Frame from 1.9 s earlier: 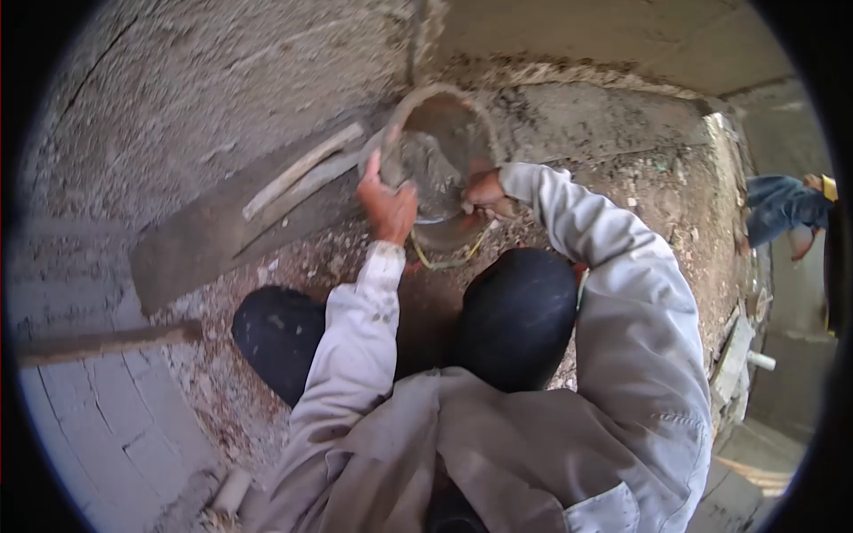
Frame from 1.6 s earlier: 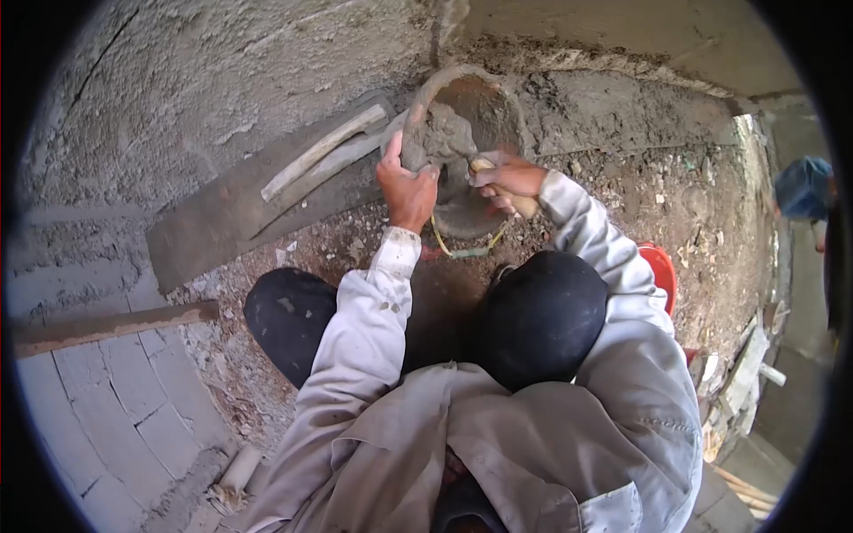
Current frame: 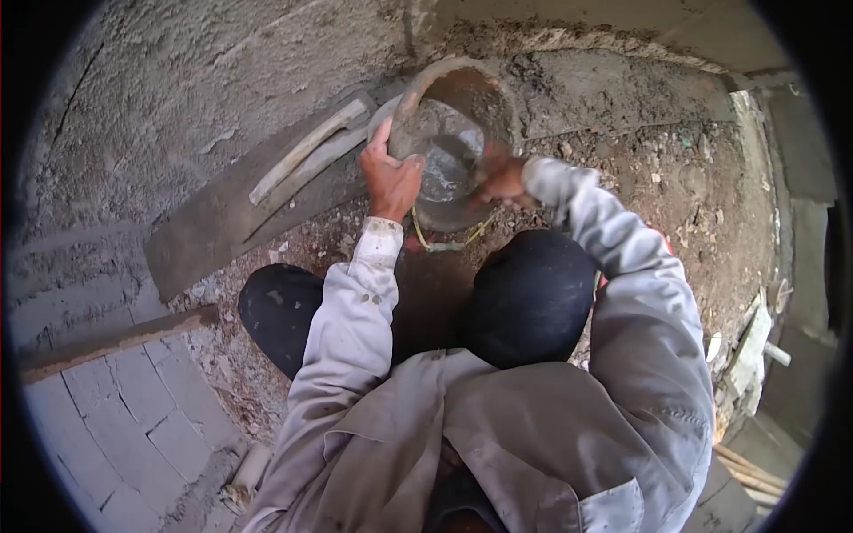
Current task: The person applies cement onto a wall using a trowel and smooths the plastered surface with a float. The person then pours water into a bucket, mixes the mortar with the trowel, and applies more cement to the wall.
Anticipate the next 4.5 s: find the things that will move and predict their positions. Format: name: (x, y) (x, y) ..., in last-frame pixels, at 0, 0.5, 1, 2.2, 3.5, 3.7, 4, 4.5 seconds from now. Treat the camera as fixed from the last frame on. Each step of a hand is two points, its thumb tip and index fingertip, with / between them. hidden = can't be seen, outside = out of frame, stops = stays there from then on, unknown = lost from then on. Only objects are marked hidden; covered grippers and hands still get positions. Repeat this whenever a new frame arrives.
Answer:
mortar-caked bucket with yellow handle: (449, 144) (456, 140) (460, 129) (459, 130) (479, 126) (477, 127) (470, 125) (493, 132)
small steel trowel with wooden handle: (469, 171) (493, 143) (530, 164) (664, 25) hidden hidden (686, 58) (509, 185)
left hand: (417, 152)/(408, 114) (424, 152)/(408, 114) (413, 138)/(396, 101) (398, 132)/(401, 100) (428, 124)/(428, 90) (425, 126)/(423, 92) (416, 128)/(410, 94) (449, 142)/(443, 105)
right hand: (486, 185)/(488, 187) (486, 178)/(489, 175) (545, 188)/(538, 182) (663, 80)/(657, 63) unknown

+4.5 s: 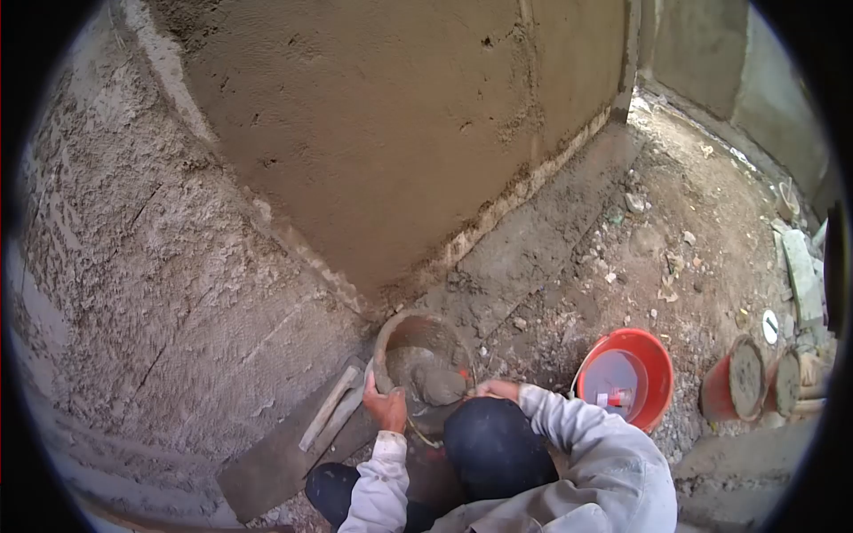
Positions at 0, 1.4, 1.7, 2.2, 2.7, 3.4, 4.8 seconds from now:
mortar-caked bucket with yellow handle: (422, 366) (405, 367) (425, 365) (419, 368) (409, 370) (421, 367) (352, 403)
small steel trowel with wooden handle: (460, 390) (437, 337) (454, 392) (610, 217) (475, 206) (498, 348) hidden
long wooden plastering float: (333, 410) (333, 410) (333, 410) (333, 410) (333, 410) (333, 410) (312, 427)
left hand: (396, 386)/(383, 365) (372, 384)/(363, 367) (397, 385)/(386, 361) (386, 385)/(375, 361) (372, 387)/(361, 367) (394, 392)/(378, 362) (366, 419)/(345, 411)
right hand: (475, 391)/(475, 400) (454, 366)/(460, 364) (472, 395)/(466, 400) (577, 254)/(588, 232) (507, 243)/(504, 227) (528, 367)/(513, 363) (320, 421)/(314, 414)

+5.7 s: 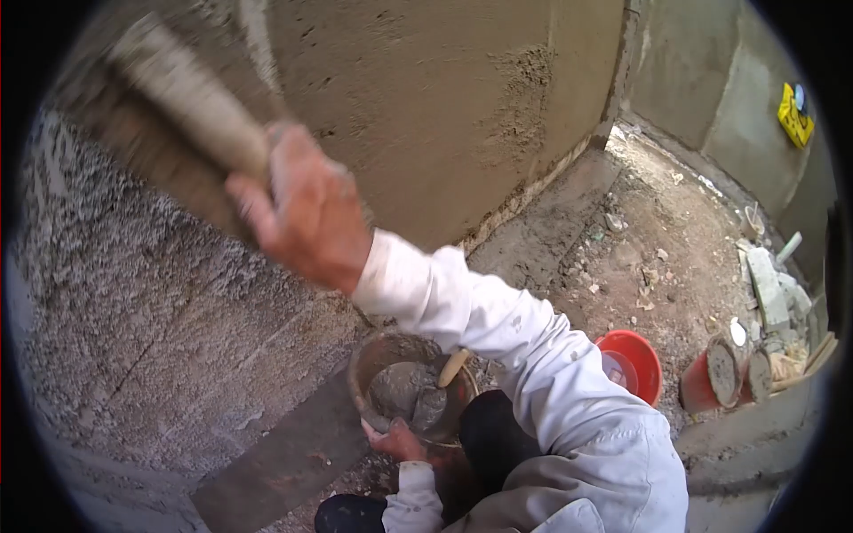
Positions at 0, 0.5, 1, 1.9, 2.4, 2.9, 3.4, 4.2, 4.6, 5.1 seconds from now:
mortar-caked bucket with yellow handle: (411, 386) (403, 391) (404, 391) (393, 398) (384, 403) (398, 396) (398, 396) (378, 413) (378, 410) (394, 401)
long wooden plastering float: (213, 149) (479, 56) (497, 119) (465, 234) (529, 97) (511, 67) (513, 139) (506, 213) (509, 167) (496, 128)
left hand: (396, 421)/(364, 409) (386, 430)/(355, 416) (386, 431)/(351, 419) (374, 440)/(342, 429) (357, 447)/(333, 439) (380, 438)/(349, 428) (387, 441)/(352, 429) (358, 455)/(337, 447) (357, 454)/(332, 446) (382, 445)/(349, 437)
right hand: (242, 195)/(272, 156) (466, 52)/(478, 61) (487, 118)/(488, 126) (452, 248)/(444, 258) (523, 93)/(517, 104) (517, 47)/(516, 53) (518, 128)/(510, 138) (508, 210)/(499, 218) (510, 164)/(502, 170) (492, 128)/(492, 139)

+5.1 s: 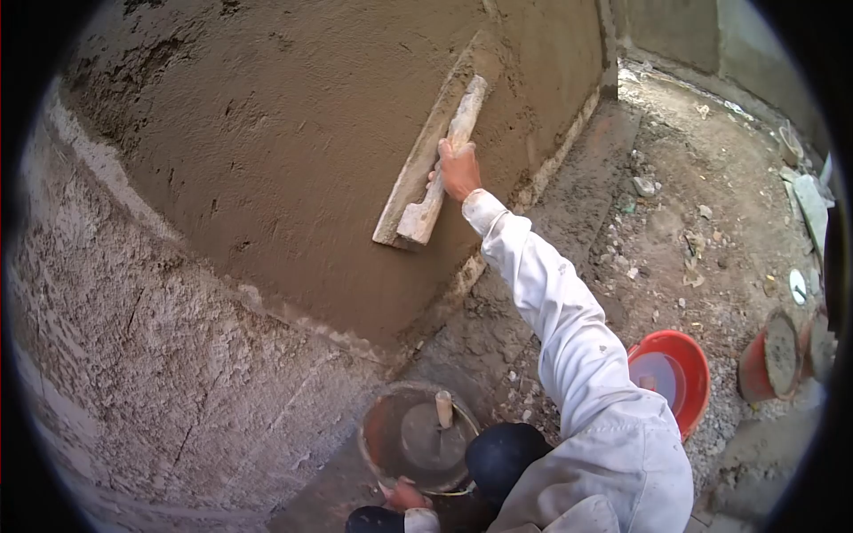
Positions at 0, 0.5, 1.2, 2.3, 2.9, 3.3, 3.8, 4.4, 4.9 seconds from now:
mortar-caked bucket with yellow handle: (418, 437) (418, 436) (419, 437) (418, 440) (415, 444) (414, 445) (410, 448) (421, 442) (416, 470)
long wooden plastering float: (437, 147) (291, 140) (433, 161) (405, 214) (435, 225) (447, 165) (461, 241) (489, 308) (341, 430)
right hand: (442, 142)/(452, 150) (312, 145)/(338, 125) (444, 150)/(448, 162) (406, 219)/(420, 216) (439, 232)/(442, 234) (458, 152)/(463, 158) (467, 241)/(462, 253) (492, 312)/(491, 310) (341, 447)/(331, 439)

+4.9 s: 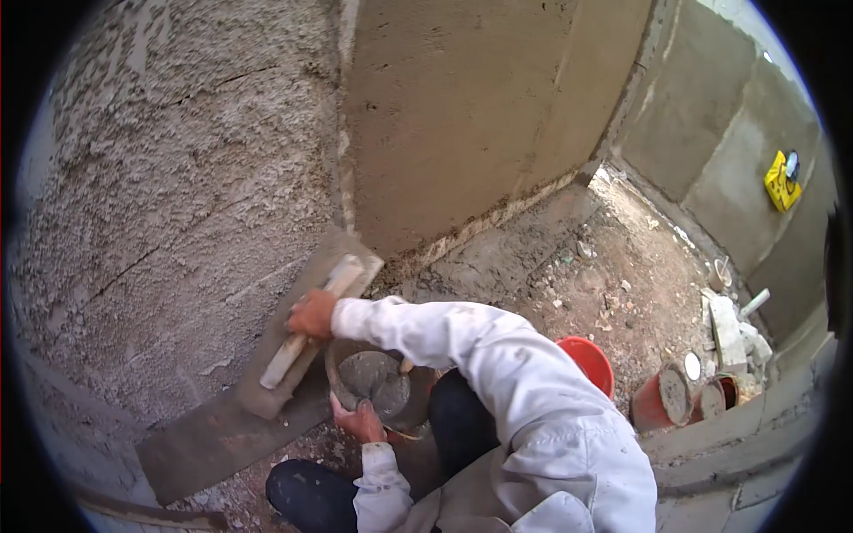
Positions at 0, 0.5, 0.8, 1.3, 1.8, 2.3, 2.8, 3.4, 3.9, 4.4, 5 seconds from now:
mortar-caked bucket with yellow handle: (378, 380) (363, 383) (366, 382) (394, 349) hidden hidden hidden hidden hidden hidden hidden
small steel trowel with wooden handle: (399, 372) (399, 372) (398, 382) (419, 383) (667, 52) hidden hidden hidden hidden hidden hidden
long wooden plastering float: (308, 324) (113, 293) stops
left hand: (365, 402)/(337, 383) (361, 407)/(337, 392) (359, 402)/(338, 383) (371, 363)/(357, 330) unknown
right hand: (308, 339)/(299, 327) (335, 358)/(332, 355) (410, 386)/(412, 375) (439, 395)/(440, 392) (729, 40)/(770, 121) unknown

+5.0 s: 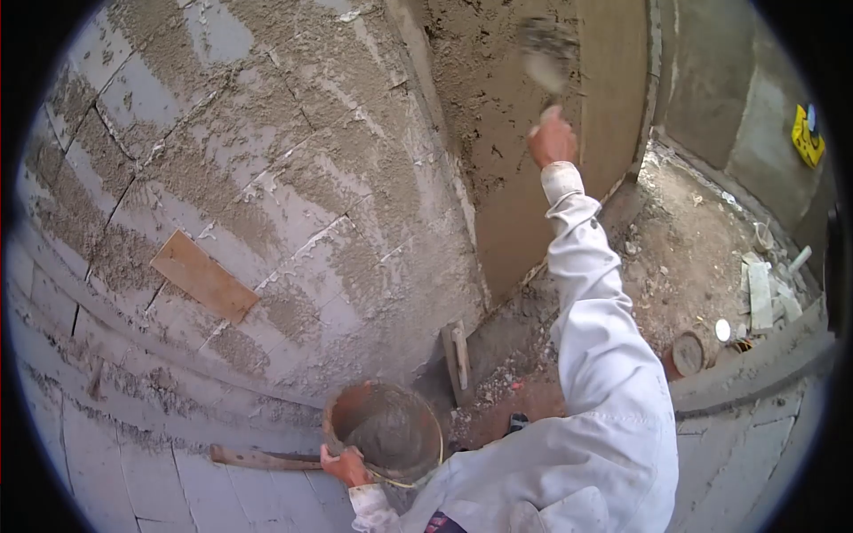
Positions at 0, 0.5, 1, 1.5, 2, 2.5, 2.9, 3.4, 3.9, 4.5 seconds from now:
mortar-caked bucket with yellow handle: (382, 432) (392, 429) (398, 420) (391, 429) (393, 441) (389, 440) (389, 433) (396, 429) (406, 429) (399, 417)
small steel trowel with wooden handle: (549, 96) (420, 441) (481, 343) (551, 158) (413, 449) (448, 408) (573, 254) (426, 359) (430, 445) (563, 254)
left hand: (347, 449)/(339, 445) (362, 440)/(358, 435) (361, 430)/(355, 429) (356, 449)/(341, 441) (364, 457)/(358, 446) (359, 449)/(348, 444) (355, 451)/(349, 449) (362, 449)/(355, 445) (380, 440)/(371, 433) (367, 433)/(350, 422)
right hand: (538, 138)/(549, 127) (429, 444)/(430, 448) (489, 366)/(480, 359) (540, 194)/(546, 182) (415, 454)/(421, 456) (466, 428)/(454, 424) (528, 242)/(543, 237) (445, 377)/(442, 371) (455, 451)/(442, 455) (526, 253)/(535, 249)

